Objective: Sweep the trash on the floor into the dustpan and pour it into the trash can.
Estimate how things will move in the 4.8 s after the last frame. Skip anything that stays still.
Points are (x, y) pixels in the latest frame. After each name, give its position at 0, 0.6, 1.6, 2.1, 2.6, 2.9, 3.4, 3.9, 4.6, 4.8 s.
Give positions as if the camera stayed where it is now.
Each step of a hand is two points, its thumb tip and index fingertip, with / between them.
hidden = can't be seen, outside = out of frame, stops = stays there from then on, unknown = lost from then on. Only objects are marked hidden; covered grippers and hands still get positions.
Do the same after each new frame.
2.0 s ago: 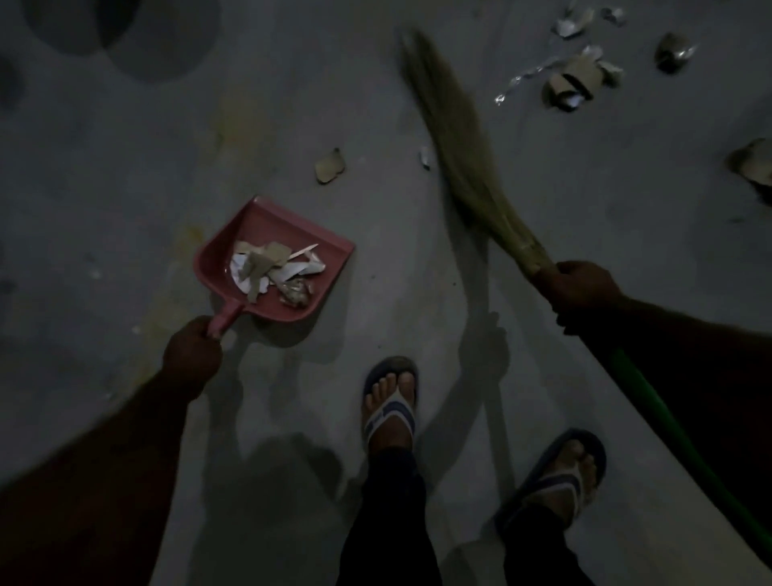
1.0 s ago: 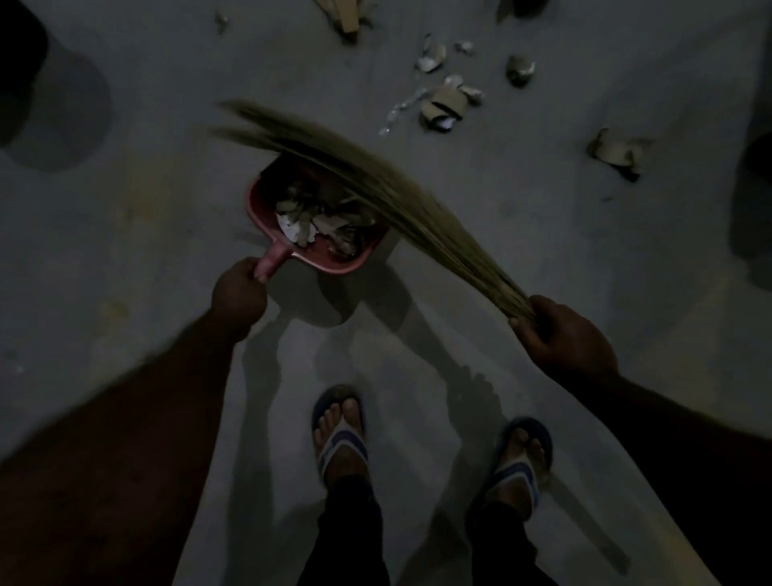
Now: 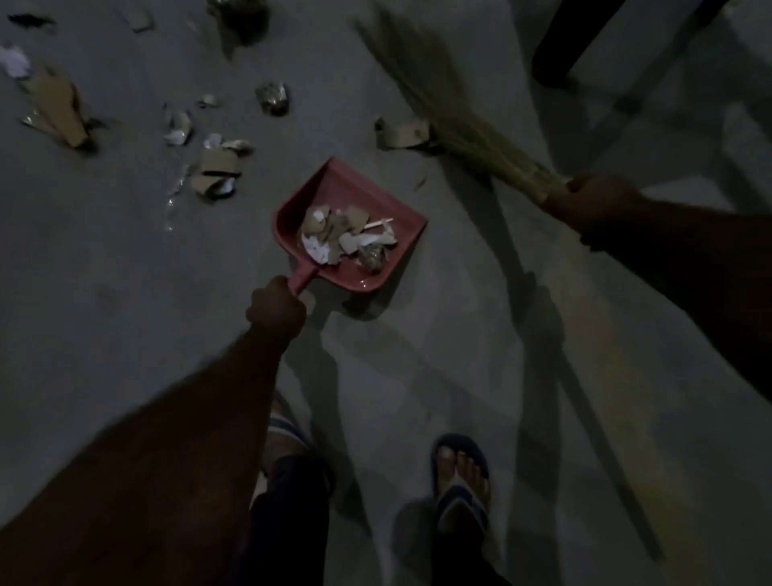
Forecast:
pink dustpan: (347, 226) (336, 192) (293, 166) (99, 264) (151, 252) (171, 207) (188, 203) (204, 192) outside outside
grass broom with green handle: (525, 173) (499, 238) (418, 182) (225, 25) (272, 160) (293, 209) (338, 168) (346, 161) outside outside
small crumpled tape ball: (273, 98) (273, 98) (273, 98) (273, 98) (273, 98) (273, 98) (253, 126) (234, 151) hidden hidden
curled cardboard scrap: (403, 134) (338, 189) (217, 224) (137, 247) (178, 239) hidden hidden hidden hidden hidden
folded cardboard and paper scrap: (216, 172) (216, 172) (216, 172) (216, 172) (216, 172) (199, 210) (233, 228) (251, 216) hidden hidden
left hand: (286, 301)/(289, 292) (270, 253)/(275, 244) (230, 246)/(239, 239) (12, 368)/(36, 358) (108, 342)/(115, 333) (135, 284)/(140, 284) (143, 285)/(150, 278) (167, 269)/(174, 277) outside outside
right hand: (541, 195)/(563, 214) (525, 269)/(528, 266) (457, 232)/(455, 231) (252, 36)/(292, 66) (294, 164)/(328, 184) (321, 208)/(340, 224) (372, 184)/(382, 190) (376, 162)/(395, 182) outside outside

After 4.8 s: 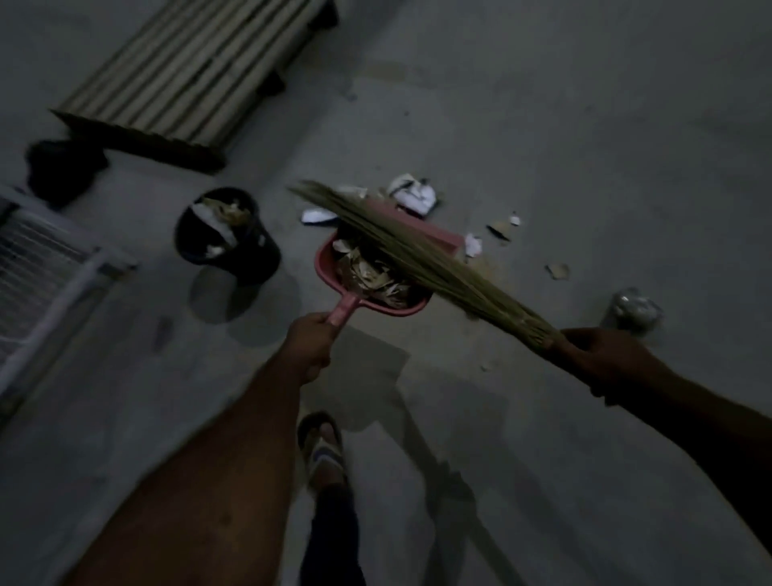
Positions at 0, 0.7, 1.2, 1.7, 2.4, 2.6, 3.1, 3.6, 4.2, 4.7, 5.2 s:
pink dustpan: (384, 260) (115, 196) (88, 168) (170, 157) (525, 284) (574, 332) (593, 339) (575, 333) (495, 287) (403, 333) (447, 303)
grass broom with green handle: (516, 320) (224, 203) (242, 222) (295, 217) (647, 326) (743, 361) (724, 399) (714, 444) (626, 364) (593, 338) (533, 357)
large crumpled plastic ball: (635, 311) (635, 311) (635, 311) (635, 311) (635, 311) (635, 311) (629, 305) (561, 319) (472, 281) (392, 337) (449, 290)
left hand: (343, 317)/(346, 329) (97, 208)/(98, 222) (93, 184)/(80, 189) (167, 186)/(154, 199) (482, 328)/(472, 326) (532, 360)/(521, 360) (538, 354)/(537, 360) (536, 357)/(523, 353) (444, 332)/(438, 330) (354, 360)/(348, 356) (403, 321)/(396, 319)
right hand: (536, 327)/(541, 343) (236, 213)/(254, 231) (253, 234)/(270, 251) (301, 236)/(322, 256) (653, 351)/(668, 374) (744, 387)/(764, 419) (727, 429)/(751, 452) (727, 479)/(743, 486) (626, 396)/(640, 404) (590, 356)/(606, 374) (543, 374)/(555, 384)

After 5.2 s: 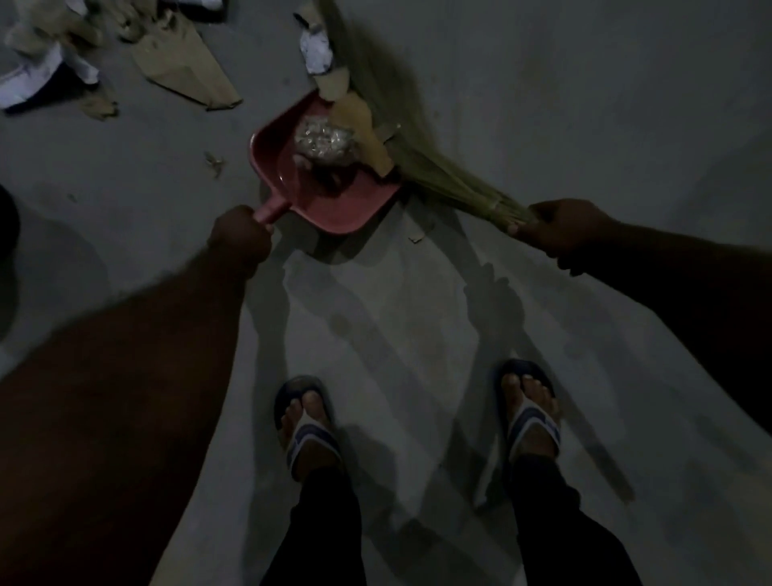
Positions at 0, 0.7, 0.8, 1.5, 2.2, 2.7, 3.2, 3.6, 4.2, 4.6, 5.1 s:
pink dustpan: (324, 164) (327, 170) (329, 184) (368, 333) (353, 291) (331, 342) (332, 307) (296, 251) (171, 263) (198, 210) (204, 237)
grass broom with green handle: (482, 201) (544, 175) (551, 175) (558, 262) (552, 304) (552, 265) (488, 335) (476, 263) (380, 96) (373, 209) (392, 233)
large crumpled plastic ball: (326, 141) (297, 187) (295, 200) (334, 344) (335, 250) (316, 301) (320, 271) (287, 223) (180, 242) (211, 182) (216, 211)
brown cardboard strip: (364, 135) (336, 195) (340, 210) (369, 332) (360, 289) (334, 346) (356, 301) (334, 259) (231, 272) (253, 226) (265, 243)
small crumpled white paper: (316, 51) (258, 103) (258, 103) (258, 103) (258, 103) (258, 103) (258, 103) (258, 103) (258, 103) (229, 141) (216, 157)
left hand: (267, 225)/(256, 225) (269, 263)/(262, 258) (271, 280)/(265, 276) (327, 426)/(324, 424) (318, 366)/(310, 363) (281, 436)/(278, 429) (299, 378)/(293, 373) (264, 348)/(263, 345) (141, 356)/(138, 354) (155, 288)/(149, 285) (170, 312)/(166, 307)
right hand: (508, 224)/(523, 228) (566, 220)/(582, 209) (570, 216)/(584, 209) (589, 290)/(603, 280) (585, 341)/(594, 311) (574, 300)/(583, 292) (522, 370)/(525, 362) (503, 305)/(513, 297) (388, 130)/(425, 150) (395, 234)/(416, 235) (424, 269)/(437, 256)

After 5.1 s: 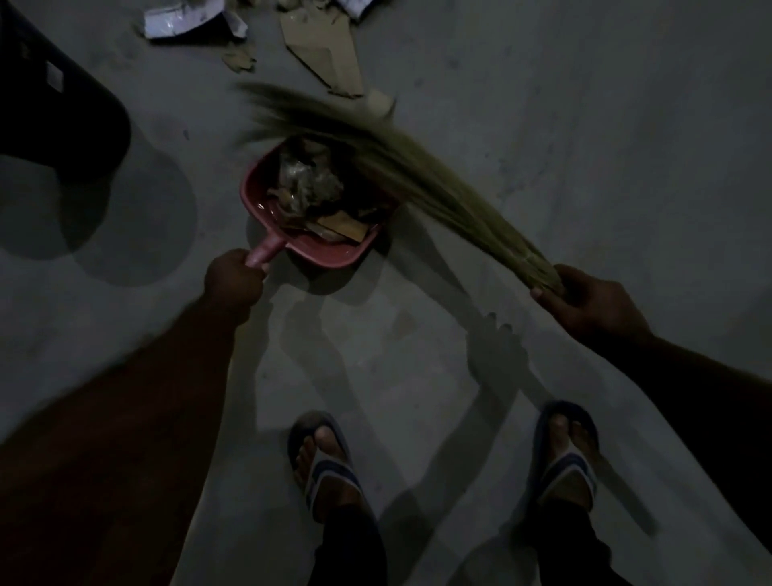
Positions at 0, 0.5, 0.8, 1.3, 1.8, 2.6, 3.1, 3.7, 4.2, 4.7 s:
pink dustpan: (316, 203) (299, 214) (312, 189) (306, 159) (394, 3) (483, 18) outside outside outside hidden
grass broom with green handle: (507, 246) (519, 198) (496, 222) (523, 189) outside (689, 54) outside outside outside outside
large crumpled plastic ball: (308, 184) (288, 190) (309, 162) (283, 149) (347, 70) (411, 79) outside outside outside outside
brown cardboard strip: (340, 226) (315, 236) (331, 214) (338, 184) (404, 121) (450, 122) (380, 30) outside outside outside
large tapered cardboard piece: (323, 48) (323, 48) (295, 61) (266, 49) stops
small crumpled white paper: (344, 133) (332, 146) (343, 136) (317, 113) (405, 23) hidden hidden outside hidden hidden
left hand: (265, 264)/(259, 259) (246, 282)/(237, 281) (260, 253)/(251, 251) (248, 232)/(246, 228) (312, 115)/(306, 116) (435, 83)/(422, 91) outside outside outside outside
right hand: (535, 288)/(543, 279) (527, 224)/(547, 242) (519, 248)/(536, 247) (555, 240)/(575, 225) (715, 19)/(732, 31) (736, 63)/(732, 70) outside outside outside/(120, 21) outside

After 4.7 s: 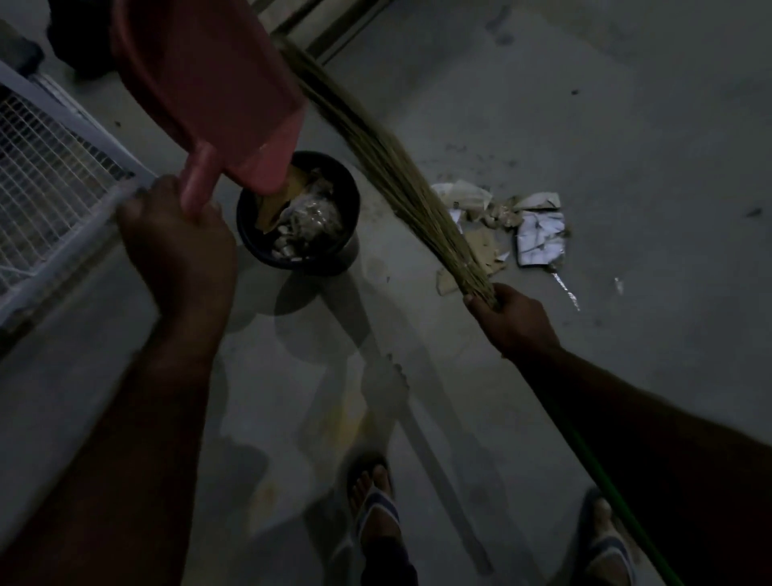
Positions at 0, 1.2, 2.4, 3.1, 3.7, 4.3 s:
pink dustpan: (211, 85) (449, 283) (474, 325) (492, 345) (484, 377) (400, 373)
grass broom with green handle: (456, 256) (550, 296) (617, 393) (605, 391) (607, 367) (556, 331)
large tapered cardboard piece: (475, 260) (474, 271) (472, 334) (484, 362) (479, 396) (400, 384)
large crumpled white paper: (540, 238) (540, 238) (525, 306) (492, 331) (493, 359) (413, 351)
off-white paper sheet: (462, 196) (471, 203) (451, 272) (458, 288) (457, 305) (438, 325)
left hand: (202, 201)/(185, 189) (408, 322)/(408, 331) (436, 373)/(430, 375) (453, 388)/(454, 391) (449, 437)/(450, 439) (388, 446)/(388, 447)
right hand: (467, 294)/(478, 301) (562, 317)/(571, 321) (626, 421)/(632, 433) (621, 421)/(621, 415) (618, 398)/(621, 391) (583, 352)/(604, 351)

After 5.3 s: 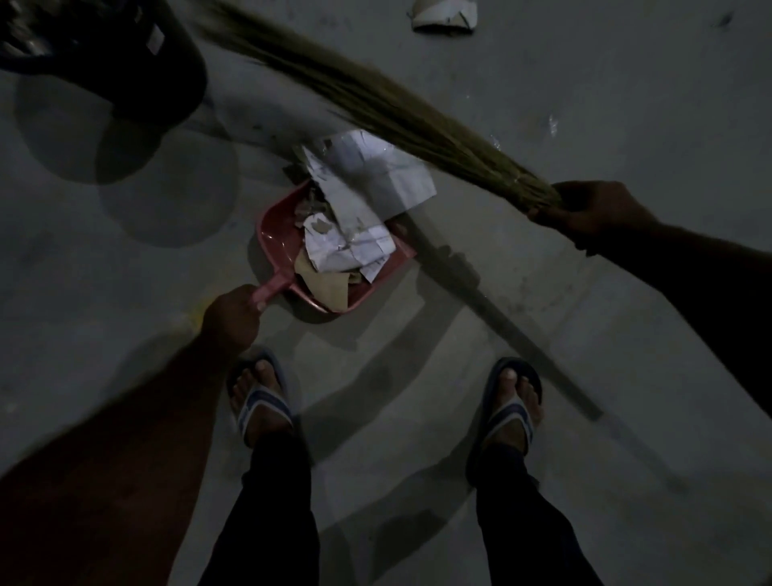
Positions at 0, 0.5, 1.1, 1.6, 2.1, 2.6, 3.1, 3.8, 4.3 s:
pink dustpan: (330, 248) (321, 266) (327, 216) (291, 110) outside outside hidden hidden outside
grass broom with green handle: (507, 178) (521, 198) (459, 278) (468, 193) outside outside outside outside outside
large tapered cardboard piece: (323, 283) (317, 313) (329, 277) (304, 207) outside outside outside outside hidden
large crumpled white paper: (340, 245) (336, 259) (331, 232) (283, 134) outside outside hidden hidden hidden
white printed paper slip: (341, 193) (337, 175) (270, 172) (198, 81) outside hidden hidden hidden hidden
left hand: (254, 304)/(256, 311) (253, 323)/(251, 325) (268, 278)/(271, 282) (226, 222)/(227, 210) outside outside outside outside outside
right hand: (530, 208)/(540, 199) (532, 233)/(550, 246) (485, 305)/(494, 300) (495, 234)/(501, 229) outside (225, 0)/(277, 31) (224, 18)/(282, 44) (237, 9)/(294, 36) outside

